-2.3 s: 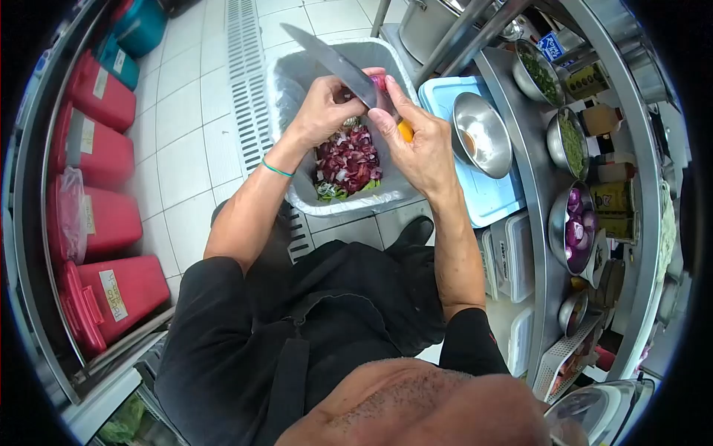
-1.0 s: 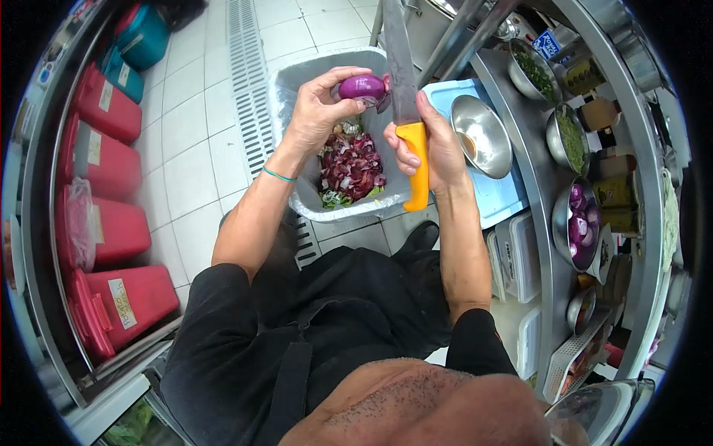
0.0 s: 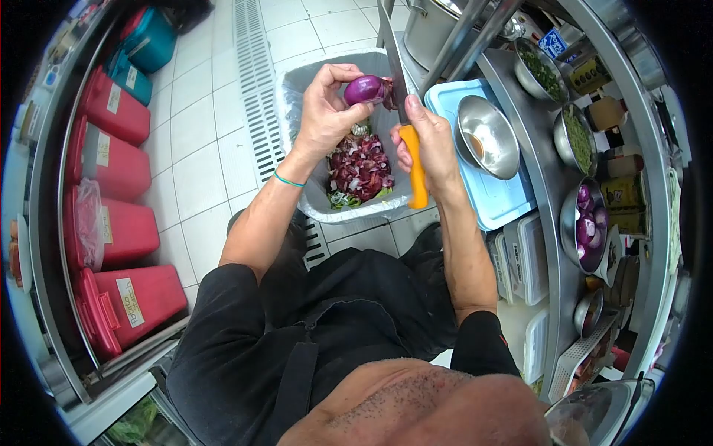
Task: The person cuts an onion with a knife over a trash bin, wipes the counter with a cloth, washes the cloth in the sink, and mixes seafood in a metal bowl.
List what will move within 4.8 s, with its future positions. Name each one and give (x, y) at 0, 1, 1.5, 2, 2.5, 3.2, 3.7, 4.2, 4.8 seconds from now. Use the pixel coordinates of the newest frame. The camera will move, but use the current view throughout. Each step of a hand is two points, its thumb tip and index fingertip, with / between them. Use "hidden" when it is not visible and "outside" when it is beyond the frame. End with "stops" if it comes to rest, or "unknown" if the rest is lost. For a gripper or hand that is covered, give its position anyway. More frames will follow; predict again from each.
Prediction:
red onion: (364, 91) (364, 95) (370, 96) (368, 94) (364, 99) (371, 98) (372, 97) (365, 101) (379, 108)
knife with yellow handle: (401, 105) (367, 89) (402, 99) (423, 98) (369, 89) (399, 96) (412, 93) (375, 85) (374, 116)
left hand: (371, 107)/(358, 75) (371, 106)/(356, 79) (376, 111)/(358, 81) (376, 113)/(358, 77) (374, 109)/(359, 77) (380, 112)/(361, 81) (378, 114)/(363, 78) (375, 112)/(360, 81) (371, 128)/(383, 91)
right hand: (412, 97)/(397, 126) (375, 120)/(391, 87) (412, 103)/(396, 93) (434, 95)/(410, 94) (374, 119)/(398, 84) (405, 101)/(391, 94) (421, 104)/(417, 87) (389, 113)/(391, 94) (397, 144)/(400, 102)

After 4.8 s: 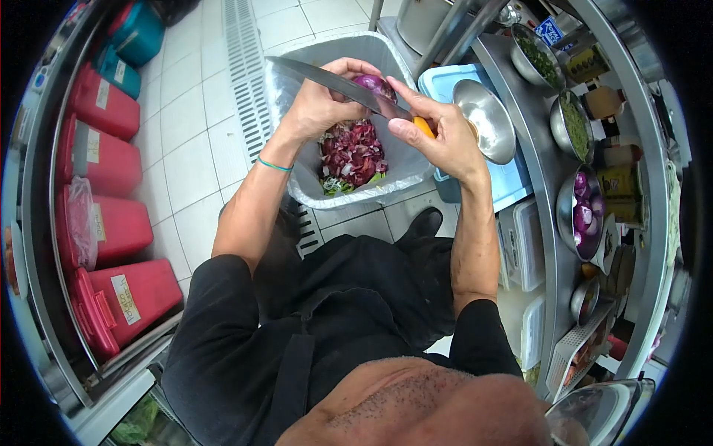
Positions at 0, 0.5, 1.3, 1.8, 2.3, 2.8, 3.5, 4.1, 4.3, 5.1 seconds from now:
red onion: (372, 90) (365, 92) (364, 79) (360, 77) (365, 81) (349, 64) (356, 71) (349, 58) (343, 63) (347, 65)
knife with yellow handle: (368, 98) (369, 79) (396, 85) (393, 83) (413, 89) (411, 90) (399, 86) (423, 84) (410, 93) (397, 93)
left hand: (364, 111)/(376, 73) (367, 109)/(373, 73) (371, 103)/(365, 69) (374, 102)/(363, 71) (379, 96)/(373, 68) (361, 81)/(356, 51) (367, 89)/(363, 55) (353, 74)/(341, 45) (347, 69)/(341, 50) (335, 60)/(350, 59)
right hand: (392, 127)/(394, 84) (391, 106)/(388, 84) (406, 89)/(395, 79) (404, 87)/(384, 101) (431, 74)/(410, 107) (421, 80)/(409, 120) (414, 78)/(394, 113) (439, 72)/(417, 94) (420, 84)/(403, 98) (409, 81)/(392, 110)

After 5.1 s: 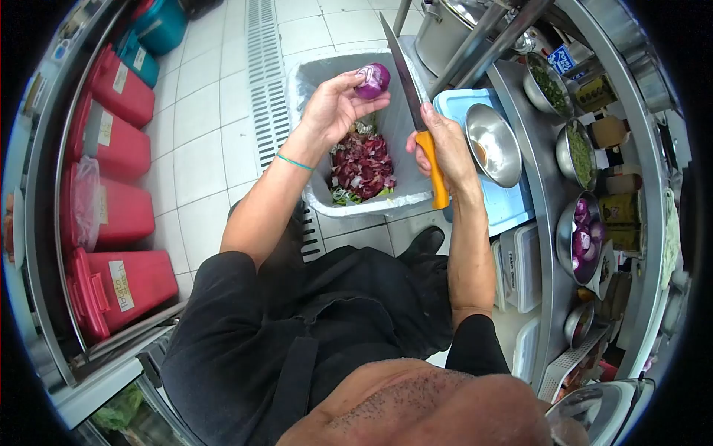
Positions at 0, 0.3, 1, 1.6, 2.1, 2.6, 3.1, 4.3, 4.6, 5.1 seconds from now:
red onion: (371, 80) (382, 87) (380, 86) (383, 100) (379, 94) (371, 90) (361, 95) (391, 110) (394, 110) (399, 107)
knife with yellow handle: (417, 111) (418, 104) (427, 108) (383, 106) (416, 112) (405, 111) (397, 122) (448, 108) (449, 107) (452, 105)
left hand: (361, 74)/(374, 74) (372, 85)/(375, 73) (376, 101)/(378, 66) (354, 73)/(396, 74) (359, 84)/(397, 81) (357, 91)/(390, 72) (349, 109)/(380, 83) (398, 136)/(411, 92) (399, 137)/(410, 90) (396, 112)/(413, 89)
right hand: (429, 101)/(410, 127) (425, 107)/(417, 93) (448, 100)/(398, 119) (393, 137)/(408, 88) (443, 107)/(396, 116) (428, 110)/(390, 123) (417, 118)/(393, 143) (416, 123)/(430, 93) (418, 121)/(434, 89) (426, 117)/(436, 91)

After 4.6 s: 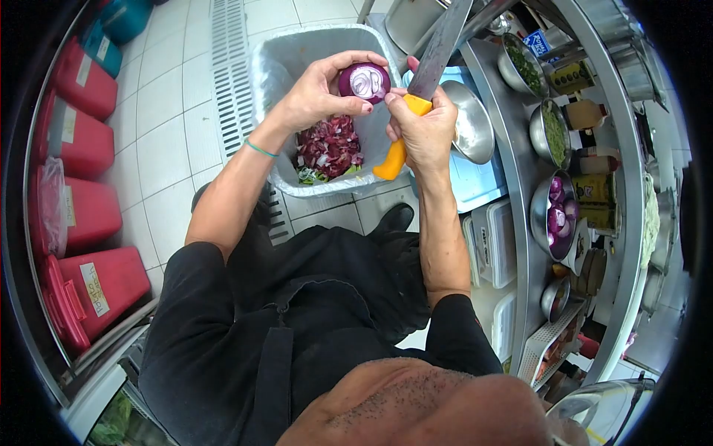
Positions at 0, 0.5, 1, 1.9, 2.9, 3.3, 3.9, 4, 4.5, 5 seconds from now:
red onion: (364, 84) (370, 80) (376, 89) (386, 97) (388, 103) (388, 101) (382, 107) (377, 91) (375, 97) (379, 92)
left hand: (370, 112)/(382, 63) (367, 85)/(385, 63) (368, 69)/(384, 76) (367, 104)/(382, 82) (359, 90)/(381, 77) (361, 92)/(376, 82) (363, 92)/(379, 80) (355, 84)/(370, 70) (353, 84)/(360, 78) (357, 95)/(391, 71)
right hand: (391, 95)/(407, 63) (398, 92)/(409, 66) (380, 93)/(396, 86) (375, 98)/(407, 74) (391, 115)/(400, 71) (393, 106)/(400, 72) (383, 109)/(396, 78) (379, 96)/(400, 78) (377, 97)/(395, 78) (374, 92)/(396, 77)

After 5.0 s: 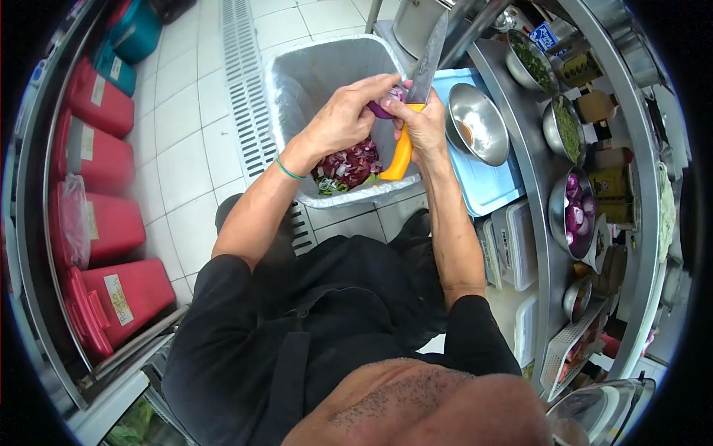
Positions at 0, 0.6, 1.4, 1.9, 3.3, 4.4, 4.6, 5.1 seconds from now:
red onion: (389, 101) (386, 105) (394, 124) (395, 126) (395, 145) (403, 120) stops
knife with yellow handle: (419, 93) (418, 89) (413, 109) (421, 100) (413, 109) (426, 94) stops
left hand: (368, 106)/(399, 80) (361, 98)/(390, 82) (367, 117)/(390, 102) (373, 129)/(397, 105) (375, 131)/(404, 126) (385, 112)/(402, 105) stops
right hand: (384, 102)/(405, 85) (386, 105)/(401, 83) (401, 113)/(393, 104) (396, 117)/(403, 92) (391, 144)/(407, 94) (388, 125)/(416, 85) stops

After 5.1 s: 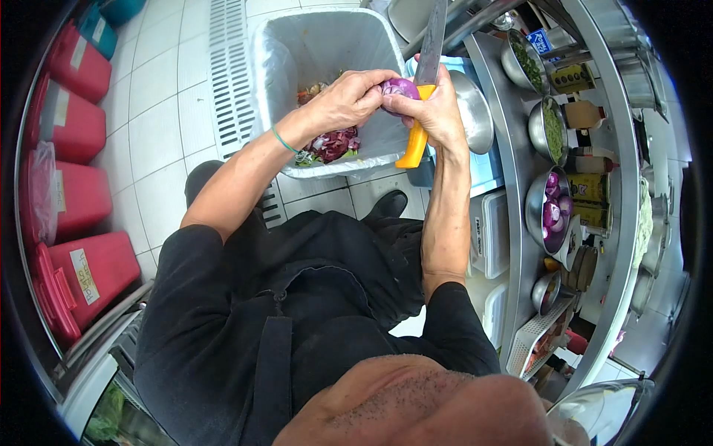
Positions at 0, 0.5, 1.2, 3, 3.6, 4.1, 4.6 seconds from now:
red onion: (400, 97) (403, 93) (400, 85) hidden hidden (603, 366) (600, 406)
knife with yellow handle: (426, 74) (431, 72) (433, 67) hidden hidden hidden (591, 398)

